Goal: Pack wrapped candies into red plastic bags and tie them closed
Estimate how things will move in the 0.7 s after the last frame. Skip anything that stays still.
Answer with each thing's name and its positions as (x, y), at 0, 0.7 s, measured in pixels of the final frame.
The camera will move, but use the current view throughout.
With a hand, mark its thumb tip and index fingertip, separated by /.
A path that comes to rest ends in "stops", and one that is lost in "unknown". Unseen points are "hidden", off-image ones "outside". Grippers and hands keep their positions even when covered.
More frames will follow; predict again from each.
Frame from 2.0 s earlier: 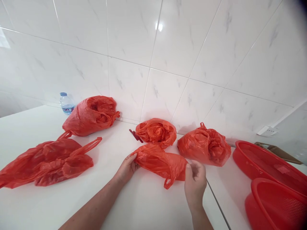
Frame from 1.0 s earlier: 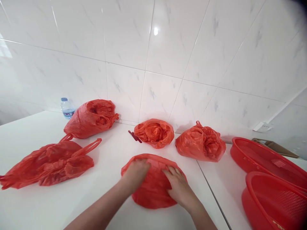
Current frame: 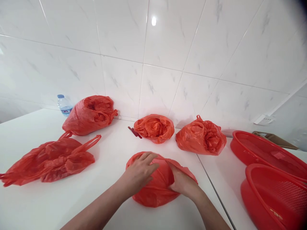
red plastic bag: (158, 181) (162, 175)
left hand: (146, 175)/(156, 167) (162, 196)/(160, 199)
right hand: (172, 185)/(164, 161) (172, 163)/(170, 160)

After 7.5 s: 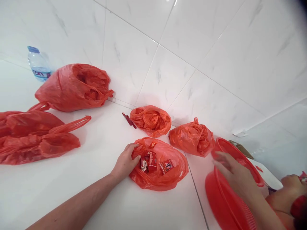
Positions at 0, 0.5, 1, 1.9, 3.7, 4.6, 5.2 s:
red plastic bag: (158, 165) (158, 165) (159, 165) (169, 153) (151, 163) (150, 164) (147, 171)
left hand: (138, 155)/(139, 146) (137, 156)/(140, 146) (137, 157)/(137, 142) (139, 139)/(135, 124) (144, 148)/(146, 149) (139, 147)/(141, 143) (147, 152)/(148, 156)

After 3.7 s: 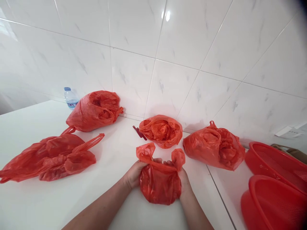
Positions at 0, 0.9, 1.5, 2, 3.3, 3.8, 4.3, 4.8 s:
red plastic bag: (161, 179) (160, 180) (157, 189) (158, 192) (156, 191) (159, 194) (164, 180) (172, 178)
left hand: (152, 162)/(154, 163) (148, 161)/(149, 156) (156, 166)/(157, 170) (163, 181)/(159, 157) (155, 165)/(154, 165) (159, 175)/(158, 173) (153, 167)/(151, 167) (154, 170)/(151, 170)

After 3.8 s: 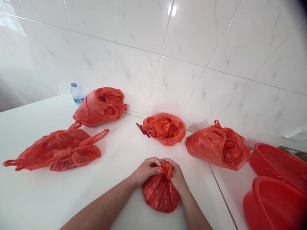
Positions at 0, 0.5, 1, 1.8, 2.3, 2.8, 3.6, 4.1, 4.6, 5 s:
red plastic bag: (161, 189) (166, 176) (175, 175) (175, 177) (178, 173) (168, 175) (124, 144) (98, 134) stops
left hand: (162, 170)/(161, 168) (156, 163)/(154, 162) (157, 166)/(153, 166) (159, 176)/(162, 169) (157, 169)/(160, 173) (166, 184)/(170, 160) (118, 154)/(123, 151) (102, 150)/(106, 141) (150, 177)/(153, 163) (162, 174)/(161, 158)
right hand: (161, 168)/(160, 161) (180, 159)/(178, 156) (194, 161)/(190, 157) (188, 159)/(183, 157) (195, 158)/(191, 159) unknown

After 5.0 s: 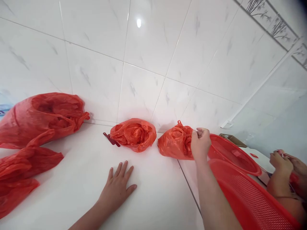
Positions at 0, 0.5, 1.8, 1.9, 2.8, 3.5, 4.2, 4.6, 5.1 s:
red plastic bag: hidden hidden hidden hidden (148, 169) (135, 179) (127, 176) (137, 180) (125, 190)
right hand: (195, 132)/(195, 130) (191, 132)/(190, 135) unknown

